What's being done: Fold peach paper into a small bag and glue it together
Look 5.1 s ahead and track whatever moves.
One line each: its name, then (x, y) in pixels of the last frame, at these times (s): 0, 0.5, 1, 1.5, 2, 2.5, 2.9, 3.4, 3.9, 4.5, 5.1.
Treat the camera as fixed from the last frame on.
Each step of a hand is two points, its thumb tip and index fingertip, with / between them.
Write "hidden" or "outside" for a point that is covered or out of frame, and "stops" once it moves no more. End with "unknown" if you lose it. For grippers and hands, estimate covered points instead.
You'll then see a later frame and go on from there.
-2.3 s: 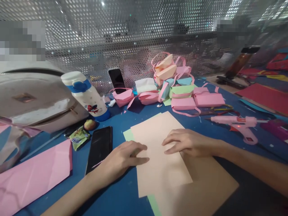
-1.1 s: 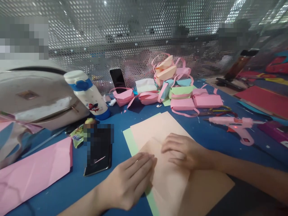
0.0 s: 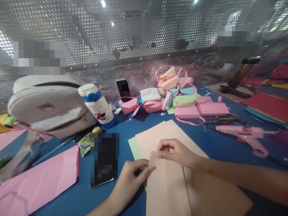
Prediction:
creased peach paper sheet: (167, 187) (169, 188) (177, 194) (178, 193) (176, 191) (177, 192) (179, 191) (179, 191) (182, 197) (187, 192) (184, 188)
left hand: (155, 165)/(151, 179) (155, 168)/(153, 180) outside/(169, 214) (163, 211)/(174, 209) (166, 215)/outside outside outside outside (164, 205)/(170, 196) outside/(179, 212) (166, 211)/(170, 189)
right hand: (155, 157)/(159, 156) (156, 159)/(160, 157) (159, 162)/(162, 160) (159, 155)/(162, 153) (159, 154)/(157, 152) (157, 159)/(156, 154) (156, 154)/(158, 157) (156, 155)/(157, 157) (155, 158)/(156, 159) (156, 156)/(160, 157) (157, 159)/(161, 162)

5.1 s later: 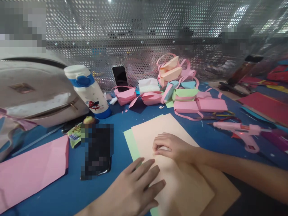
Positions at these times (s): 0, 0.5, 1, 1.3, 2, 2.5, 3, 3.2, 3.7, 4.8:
left hand: (160, 204)/(165, 182) (157, 198)/(163, 182) (157, 197)/(164, 183) (160, 200)/(168, 182) outside outside outside outside (171, 214)/outside (168, 211)/outside
right hand: (153, 153)/(157, 156) (152, 155)/(155, 155) (152, 157)/(155, 155) (152, 157)/(154, 152) (152, 157)/(154, 152) (152, 156)/(154, 153) (154, 163)/(153, 156) outside/(154, 186) (203, 208)/(188, 166) (210, 183)/(192, 168)

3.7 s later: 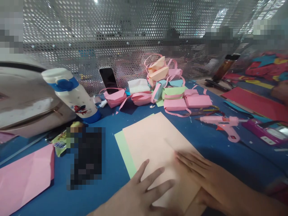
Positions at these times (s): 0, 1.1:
left hand: (163, 211)/(181, 212) (159, 209)/(186, 215)
right hand: (193, 200)/(177, 162) (198, 176)/(181, 163)

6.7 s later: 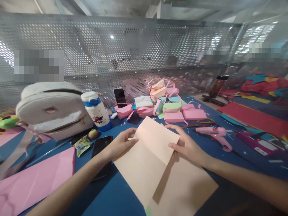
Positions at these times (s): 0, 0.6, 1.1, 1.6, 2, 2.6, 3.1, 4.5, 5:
left hand: (141, 139)/(143, 134) (144, 148)/(152, 141) (134, 182)/(143, 172) (132, 185)/(140, 176) (141, 173)/(144, 171) (144, 174)/(148, 170) (145, 178)/(142, 185) (143, 161)/(143, 159) (138, 163)/(140, 151)
right hand: (168, 144)/(166, 128) (171, 162)/(169, 167) (170, 166)/(164, 168) (172, 164)/(167, 167) (175, 162)/(170, 165) (165, 156)/(165, 130) (158, 176)/(146, 159) (154, 142)/(154, 144) (156, 151)/(157, 153)

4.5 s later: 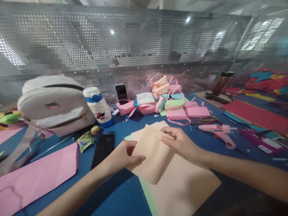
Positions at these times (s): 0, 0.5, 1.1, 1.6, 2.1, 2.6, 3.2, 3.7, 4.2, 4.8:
creased peach paper sheet: (151, 154) (150, 156) (147, 147) (146, 148) (151, 155) (150, 142) (149, 143) (149, 142) (150, 140) (152, 141)
left hand: (147, 157)/(147, 155) (142, 159)/(143, 147) (134, 143)/(130, 135) (133, 142)/(128, 131) (141, 157)/(144, 160) (137, 140)/(126, 125) (134, 143)/(121, 125) (137, 146)/(136, 141) (136, 144)/(137, 144) (138, 143)/(140, 140)
right hand: (158, 138)/(158, 141) (159, 147)/(160, 149) (163, 137)/(163, 142) (161, 144)/(168, 148) (166, 152)/(168, 155) (166, 138)/(170, 133) (166, 139)/(164, 137) (165, 140)/(164, 138) (165, 139)/(162, 137) (165, 135)/(164, 139)

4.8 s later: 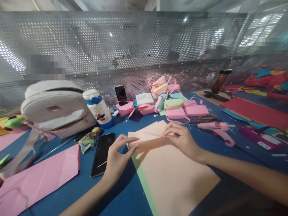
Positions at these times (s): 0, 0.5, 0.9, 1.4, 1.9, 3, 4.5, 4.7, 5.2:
creased peach paper sheet: (150, 140) (152, 146) (150, 145) (148, 146) (149, 150) (155, 164) (159, 155) (153, 157) (150, 146)
left hand: (137, 143)/(138, 139) (150, 137)/(153, 138) (140, 142)/(143, 144) (135, 145)/(138, 148) (135, 151)/(138, 154) (129, 155)/(145, 147) (141, 166)/(143, 173) (142, 171)/(146, 172) (142, 161)/(148, 158)
right hand: (163, 134)/(161, 138) (160, 134)/(160, 138) (162, 135)/(163, 139) (158, 141)/(157, 143) (164, 145)/(162, 146) (169, 145)/(163, 138) (174, 139)/(165, 131) (172, 161)/(162, 150) (164, 159)/(161, 161)

